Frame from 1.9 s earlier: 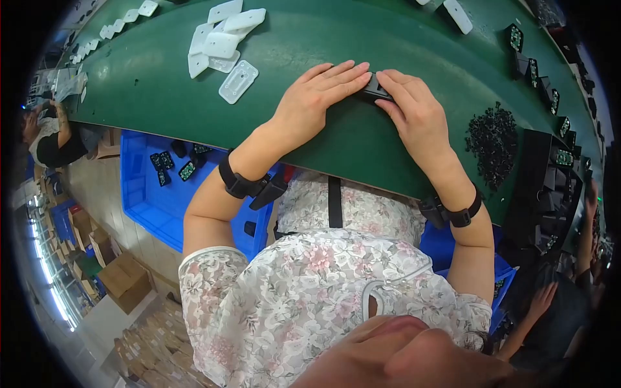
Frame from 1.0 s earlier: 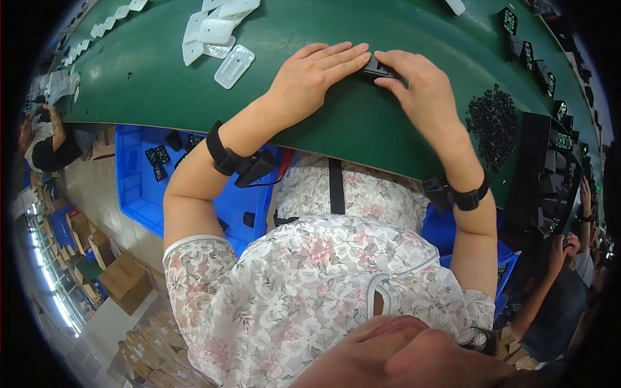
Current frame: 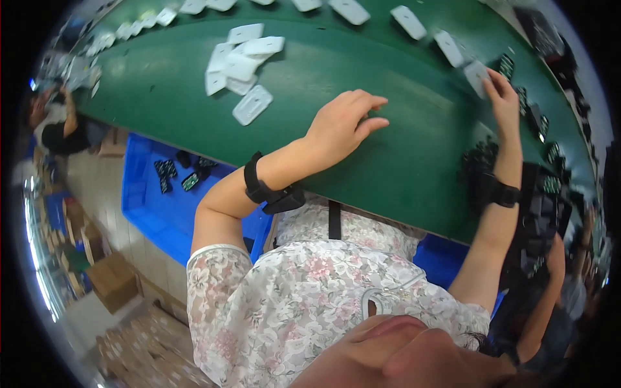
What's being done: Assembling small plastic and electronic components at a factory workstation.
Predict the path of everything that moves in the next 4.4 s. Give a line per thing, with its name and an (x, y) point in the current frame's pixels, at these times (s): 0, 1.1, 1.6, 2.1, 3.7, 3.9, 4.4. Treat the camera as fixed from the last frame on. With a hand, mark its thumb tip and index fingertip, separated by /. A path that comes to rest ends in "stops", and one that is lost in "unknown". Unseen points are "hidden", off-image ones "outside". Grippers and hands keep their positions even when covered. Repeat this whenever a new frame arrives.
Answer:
white plastic cover: (476, 78) (464, 64) stops
white plastic cover: (252, 105) (366, 104) (401, 115) (413, 120) (420, 123) (419, 127) (369, 102)
small black plastic button: hidden hidden hidden (420, 119) (411, 124) (401, 117) (366, 95)
left hand: (383, 124)/(379, 104) (358, 92)/(353, 91) (400, 105)/(394, 106) (411, 118)/(418, 110) (410, 127)/(406, 125) (409, 129)/(407, 127) (362, 79)/(365, 78)
right hand: (484, 77)/(484, 66) (491, 134)/(496, 130) (493, 149)/(499, 146) (428, 120)/(430, 120) (418, 130)/(431, 124) (416, 134)/(427, 132) (505, 93)/(494, 68)

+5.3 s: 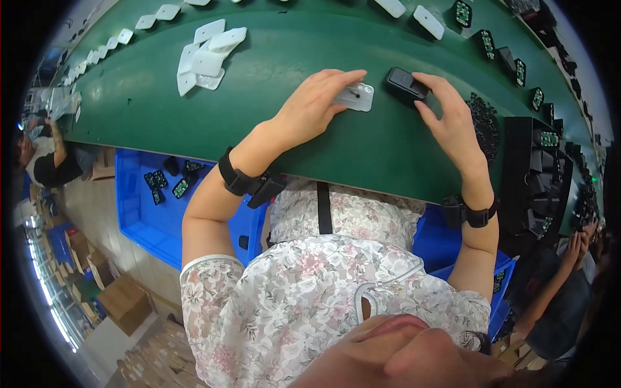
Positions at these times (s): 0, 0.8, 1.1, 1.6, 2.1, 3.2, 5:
white plastic cover: (355, 96) (377, 90) (386, 87) (461, 42) (461, 42) (445, 29) (445, 29)
black housing with circuit board: (407, 85) (365, 101) (382, 75) hidden hidden (432, 36) (432, 36)
white plastic cover: (227, 40) (227, 40) (227, 40) (227, 40) (232, 39) (395, 89) (402, 78)
left hand: (341, 102)/(362, 72) (329, 116)/(354, 89) (366, 98)/(365, 73) (348, 86)/(344, 64) (242, 51)/(228, 33) (387, 84)/(390, 76) (388, 87)/(390, 71)
right hand: (421, 104)/(419, 79) (383, 113)/(368, 88) (398, 88)/(401, 56) (466, 51)/(469, 39) (470, 42)/(467, 37) (482, 99)/(488, 99) (408, 90)/(409, 87)

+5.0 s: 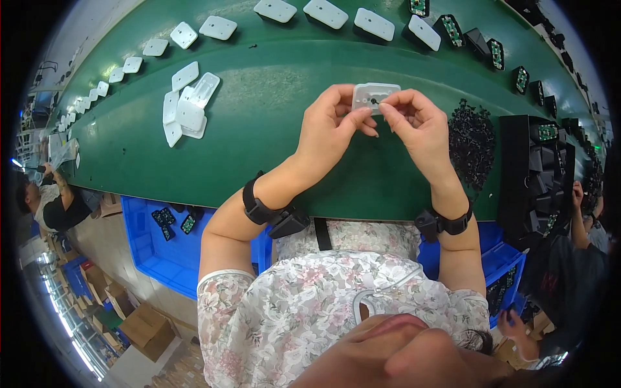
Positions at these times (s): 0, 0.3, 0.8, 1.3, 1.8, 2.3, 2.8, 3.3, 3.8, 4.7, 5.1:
white plastic cover: (376, 97) (377, 95) (376, 100) (380, 96) (327, 98) (320, 101) (313, 103) hidden hidden (441, 54) (446, 51)
black housing with circuit board: (419, 6) (419, 6) (419, 6) (419, 6) (433, 8) (386, 99) (330, 102) (316, 109) (314, 113) hidden hidden
left hand: (363, 107)/(364, 90) (369, 109)/(368, 102) (367, 103)/(363, 100) (356, 93)/(369, 82) (334, 79)/(336, 72) (350, 99)/(328, 74) (310, 103)/(318, 72) (297, 116)/(325, 89) (302, 124)/(323, 97) (362, 108)/(360, 93) (332, 116)/(336, 103)
right hand: (385, 107)/(386, 103) (378, 107)/(382, 104) (386, 98)/(397, 87) (385, 98)/(389, 93) outside (408, 97)/(407, 74) (364, 100)/(356, 75) (350, 108)/(336, 88) (352, 114)/(335, 94) (447, 55)/(443, 36) (447, 50)/(443, 41)

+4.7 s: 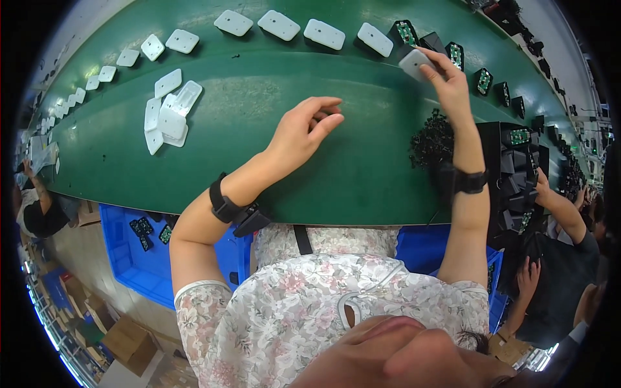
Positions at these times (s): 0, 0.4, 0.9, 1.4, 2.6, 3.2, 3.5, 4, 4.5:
white plastic cover: (416, 65) (421, 61) (408, 56) (391, 49) stops
white plastic cover: (187, 97) (187, 97) (187, 97) (187, 97) (342, 106) (345, 114) (352, 111) (349, 129) (352, 111)
small black plastic button: hidden hidden hidden hidden hidden hidden (353, 115) (341, 120) (344, 117)
left hand: (338, 117)/(337, 103) (310, 126)/(313, 113) (260, 125)/(266, 116) (206, 122)/(204, 110) (333, 112)/(338, 91) (339, 120)/(342, 110) (343, 121)/(348, 109) (332, 125)/(336, 120) (339, 123)/(343, 119)
right hand: (422, 66)/(419, 48) (422, 61)/(419, 52) (408, 54)/(407, 46) (438, 70)/(441, 64) (442, 132)/(444, 129) (399, 102)/(394, 98) (362, 114)/(361, 109) (353, 126)/(356, 119) (355, 121)/(361, 122)

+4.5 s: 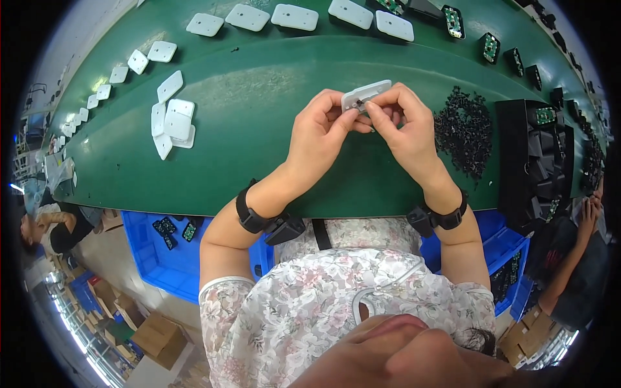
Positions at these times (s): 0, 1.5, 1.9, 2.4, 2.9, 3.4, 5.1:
white plastic cover: (367, 96) (355, 95) (363, 102) (374, 102) (366, 100) (346, 107) hidden
black housing with circuit board: (423, 8) (423, 8) (423, 8) (423, 8) (423, 8) hidden (341, 104)
black housing with circuit board: (390, 5) (404, 12) (524, 49) (516, 38) stops
small black plastic button: (360, 102) (342, 95) (348, 101) (365, 102) (356, 97) (339, 102) hidden
left hand: (355, 109)/(359, 105) (327, 89)/(334, 79) (333, 91)/(340, 83) (347, 101)/(350, 92) (342, 93)/(347, 86) (325, 93)/(330, 87) (304, 114)/(333, 89)
right hand: (371, 106)/(378, 106) (394, 11)/(382, 3) (513, 55)/(509, 42) (382, 125)/(379, 82) (450, 60)/(453, 41) (520, 68)/(516, 55) (359, 114)/(349, 89)

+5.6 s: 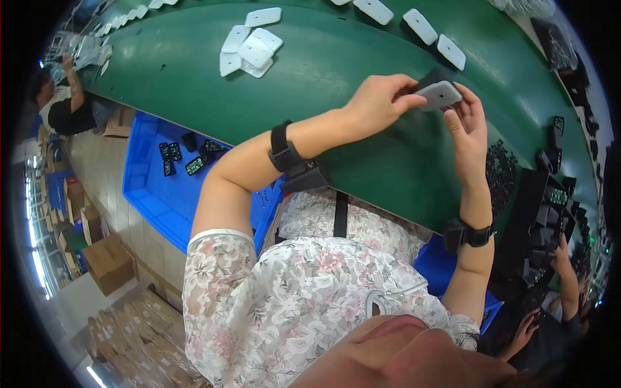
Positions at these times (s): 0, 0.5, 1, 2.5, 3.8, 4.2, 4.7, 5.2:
white plastic cover: (438, 96) (492, 77) (480, 65) (483, 56) stops
black housing with circuit board: (434, 80) (486, 65) hidden (473, 61) stops
white plastic cover: (255, 52) (260, 49) (240, 47) (440, 103) (449, 106) (448, 107) (443, 107) (395, 87)
small black plastic button: hidden hidden hidden hidden (435, 110) (438, 111) (426, 100) (385, 85)
left hand: (422, 106)/(418, 88) (277, 61)/(257, 35) (241, 47)/(243, 35) (422, 108)/(432, 98) (431, 114)/(432, 110) (431, 109)/(430, 109) (414, 92)/(423, 91) (381, 67)/(385, 64)
right hand: (446, 103)/(452, 84) (500, 77)/(502, 66) (485, 62)/(482, 58) (467, 112)/(462, 105) (442, 119)/(446, 118) (449, 115)/(461, 110) (444, 110)/(448, 109) (541, 127)/(545, 123)

